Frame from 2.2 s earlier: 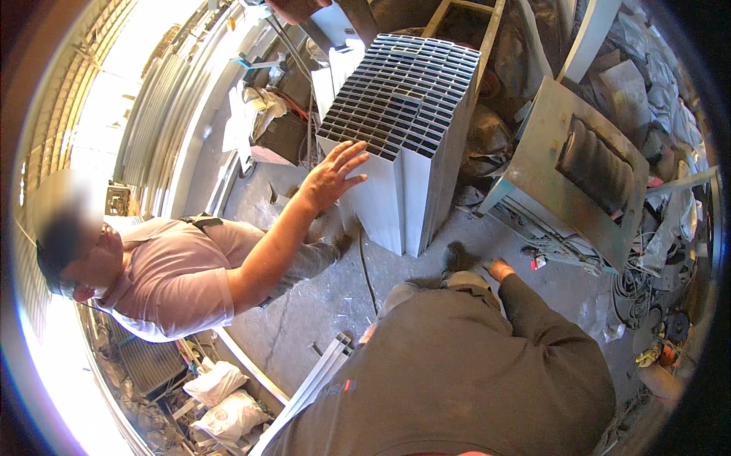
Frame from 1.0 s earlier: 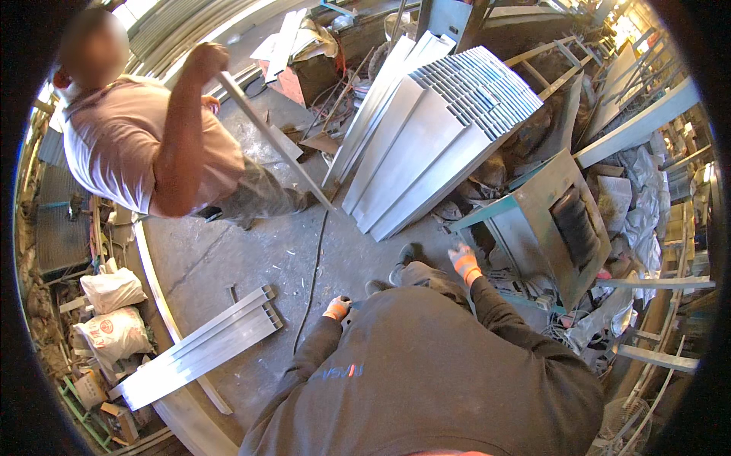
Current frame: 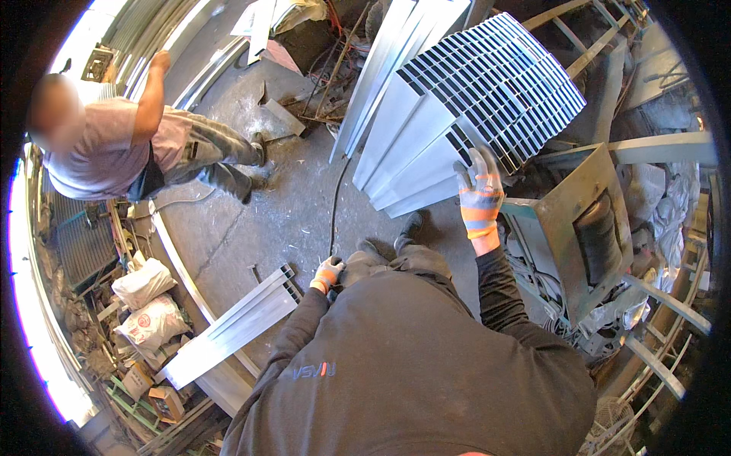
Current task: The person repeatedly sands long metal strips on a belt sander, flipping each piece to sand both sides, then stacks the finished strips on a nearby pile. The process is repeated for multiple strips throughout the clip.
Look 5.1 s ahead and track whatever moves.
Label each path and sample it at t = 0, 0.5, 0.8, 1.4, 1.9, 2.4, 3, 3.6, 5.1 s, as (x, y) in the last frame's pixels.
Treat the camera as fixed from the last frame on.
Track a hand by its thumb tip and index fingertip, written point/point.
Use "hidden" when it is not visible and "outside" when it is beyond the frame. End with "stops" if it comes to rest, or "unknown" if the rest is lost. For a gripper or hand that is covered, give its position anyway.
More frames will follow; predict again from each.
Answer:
long rectangular aluminium tube: (368, 78) (368, 78) (368, 78) (368, 78) (368, 78) (391, 83) (392, 67) (281, 153) (540, 265)
left hand: (345, 263)/(342, 259) (336, 239)/(334, 236) (324, 235)/(322, 234) (322, 222)/(321, 222) (313, 199)/(313, 199) (401, 48)/(405, 35) (423, 21)/(431, 2) (224, 157)/(208, 147) (386, 344)/(389, 326)
right hand: (460, 166)/(472, 149) (469, 158)/(473, 138) (469, 158)/(472, 137) (436, 154)/(444, 142) (439, 140)/(443, 115) (440, 151)/(453, 117) (434, 141)/(447, 115) (364, 214)/(365, 183) (576, 340)/(573, 325)

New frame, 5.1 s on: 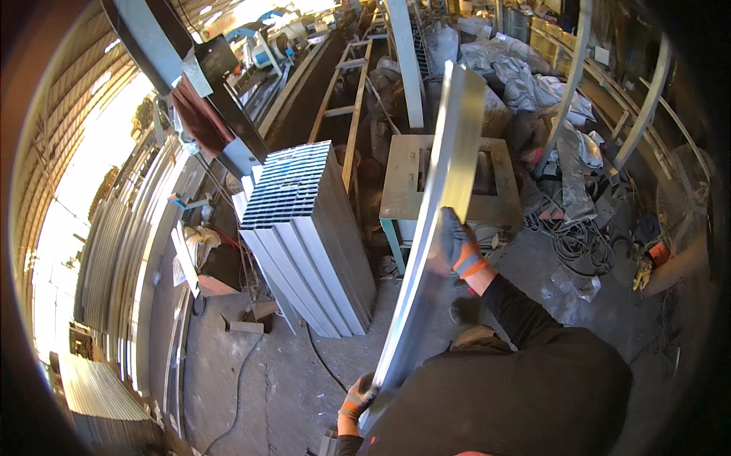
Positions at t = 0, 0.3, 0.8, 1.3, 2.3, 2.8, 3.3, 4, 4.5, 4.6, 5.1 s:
long rectangular aluminium tube: (432, 234) (466, 214) (459, 159) (470, 163) (475, 267) (475, 160) (477, 171) (472, 281) (475, 204) (473, 180) (473, 167)
left hand: (374, 386)/(373, 376) (416, 371)/(401, 373) (443, 248)/(433, 260) (457, 247)/(449, 262) (444, 413)/(424, 409) (472, 252)/(454, 235) (469, 286)/(456, 260) (430, 439)/(415, 419) (462, 306)/(447, 312) (468, 272)/(451, 276) (471, 250)/(458, 262)
right hand: (447, 211)/(439, 212) (467, 193)/(470, 196) (443, 151)/(456, 141) (452, 155)/(457, 144) (443, 279)/(457, 249) (457, 143)/(466, 132) (458, 167)/(461, 151) (448, 294)/(448, 270) (449, 191)/(451, 177) (444, 172)/(451, 159) (448, 162)/(454, 151)

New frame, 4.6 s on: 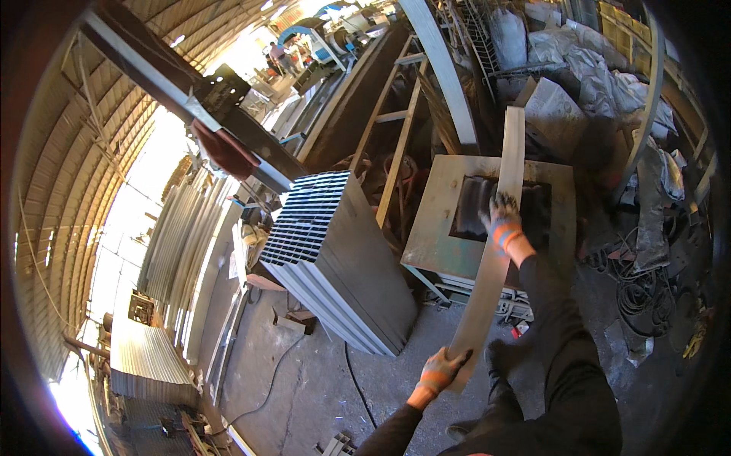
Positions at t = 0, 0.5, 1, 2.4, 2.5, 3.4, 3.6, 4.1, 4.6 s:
long rectangular aluminium tube: (496, 253) (503, 237) (487, 336) (487, 281) (477, 309) (323, 449) (224, 442) (454, 330) (498, 246)
left hand: (469, 360)/(454, 354) (481, 334)/(468, 338) (434, 449)/(425, 442) (445, 411)/(430, 400) (428, 433)/(413, 423) outside outside (396, 454)/(387, 449) (462, 345)/(454, 346)
right hand: (481, 216)/(493, 198) (489, 202)/(499, 186) (468, 323)/(483, 300) (483, 249)/(484, 234) (473, 277)/(476, 261) (328, 437)/(322, 429) (252, 453)/(237, 436) (462, 301)/(470, 289) (483, 198)/(493, 181)

